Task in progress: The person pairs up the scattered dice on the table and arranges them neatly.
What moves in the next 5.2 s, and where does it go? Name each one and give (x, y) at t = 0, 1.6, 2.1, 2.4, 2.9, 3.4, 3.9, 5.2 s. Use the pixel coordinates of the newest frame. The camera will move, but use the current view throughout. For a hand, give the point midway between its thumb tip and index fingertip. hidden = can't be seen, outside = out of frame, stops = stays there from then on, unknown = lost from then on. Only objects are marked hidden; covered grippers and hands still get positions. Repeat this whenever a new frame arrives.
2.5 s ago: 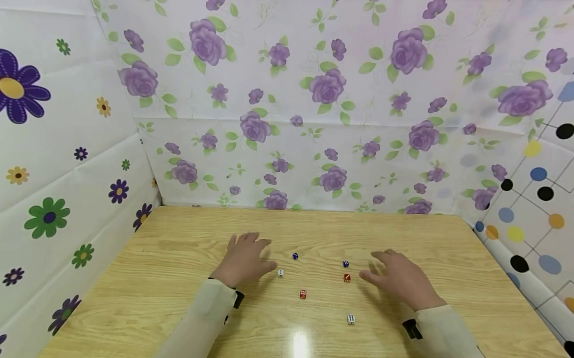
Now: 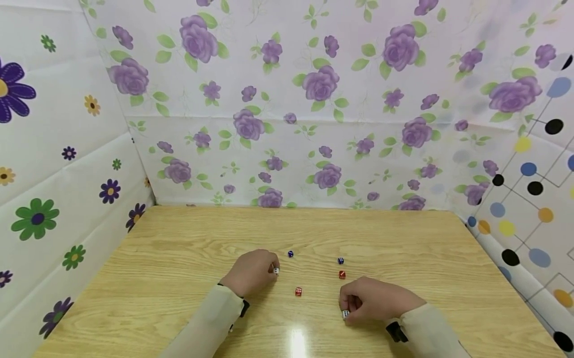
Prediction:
white die: (276, 271) (281, 265) (284, 267) (286, 272) (289, 283) (293, 299) (297, 311) (301, 316)
white die: (345, 314) (349, 285) (350, 279) (348, 285) (348, 288) (345, 300) (342, 307) (338, 318)
left hand: (274, 271) (278, 263) (282, 267) (284, 272) (287, 283) (290, 298) (293, 310) (295, 313)
right hand: (340, 313) (344, 283) (344, 277) (341, 284) (341, 287) (340, 298) (337, 305) (334, 315)

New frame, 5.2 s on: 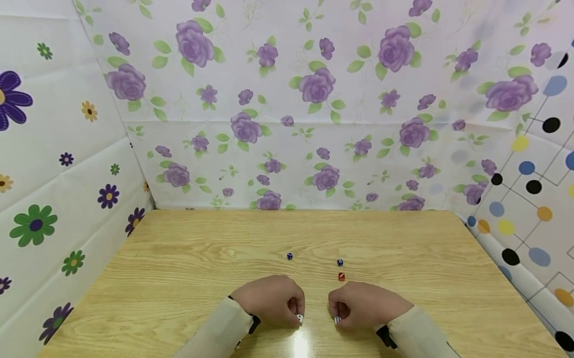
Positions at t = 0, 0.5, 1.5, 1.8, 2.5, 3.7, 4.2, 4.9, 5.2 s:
white die: (300, 318) (299, 319) (300, 319) (301, 320) (304, 321) (309, 328) (312, 329) stops
white die: (337, 320) (338, 321) (336, 321) (335, 322) (332, 323) (324, 329) (321, 330) stops
left hand: (294, 316) (294, 314) (295, 316) (296, 317) (297, 316) (304, 324) (303, 324) (304, 327) (301, 309)
right hand: (333, 317) (336, 313) (333, 318) (333, 318) (329, 319) (322, 325) (320, 325) (319, 327) (327, 302)

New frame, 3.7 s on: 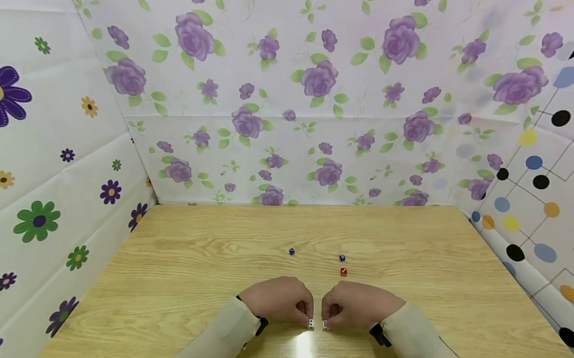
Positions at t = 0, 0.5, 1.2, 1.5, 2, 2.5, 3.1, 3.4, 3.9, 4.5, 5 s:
red die: hidden hidden hidden hidden (299, 290) (299, 290) (304, 291) (304, 291) (302, 274) (299, 269) (299, 264)
left hand: (305, 319) (305, 320) (306, 322) (303, 304) (293, 262) (294, 280) (299, 291) (299, 291) (299, 274) (296, 267) (297, 263)
right hand: (323, 321) (321, 321) (321, 323) (328, 298) (338, 261) (341, 263) (339, 270) (338, 274) (340, 264) (336, 267) (335, 267)

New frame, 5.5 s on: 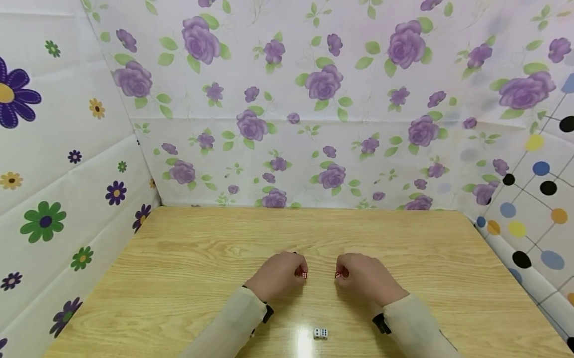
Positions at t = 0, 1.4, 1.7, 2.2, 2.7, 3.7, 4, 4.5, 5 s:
red die: (304, 275) (311, 287) (312, 287) (315, 288) stops
red die: (339, 275) (328, 289) stops
left hand: (301, 274) (306, 284) (307, 287) (309, 286) (310, 287) (312, 286) (303, 270) (290, 259) (288, 257)
right hand: (334, 275) (326, 288) (324, 287) (322, 288) (322, 287) (323, 287) (335, 272) (346, 257) (344, 259)

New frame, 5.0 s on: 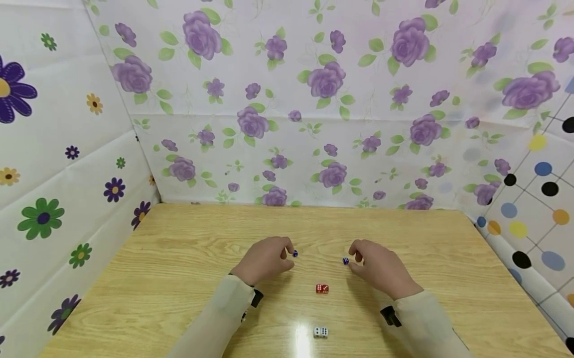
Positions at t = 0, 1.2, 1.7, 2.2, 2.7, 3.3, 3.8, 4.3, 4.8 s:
blue die: (295, 254) hidden hidden (306, 252) (308, 249) (308, 249) (308, 250) (310, 257) (313, 261)
blue die: (345, 261) (345, 261) (344, 261) (346, 254) (344, 250) (342, 250) (341, 250) (341, 256) (334, 260)
left hand: (289, 256) (296, 256) (294, 256) (304, 250) (306, 249) (307, 249) (307, 250) (307, 258) (310, 260)
right hand: (345, 259) (341, 260) (339, 263) (340, 255) (338, 251) (337, 250) (336, 250) (334, 256) (329, 260)

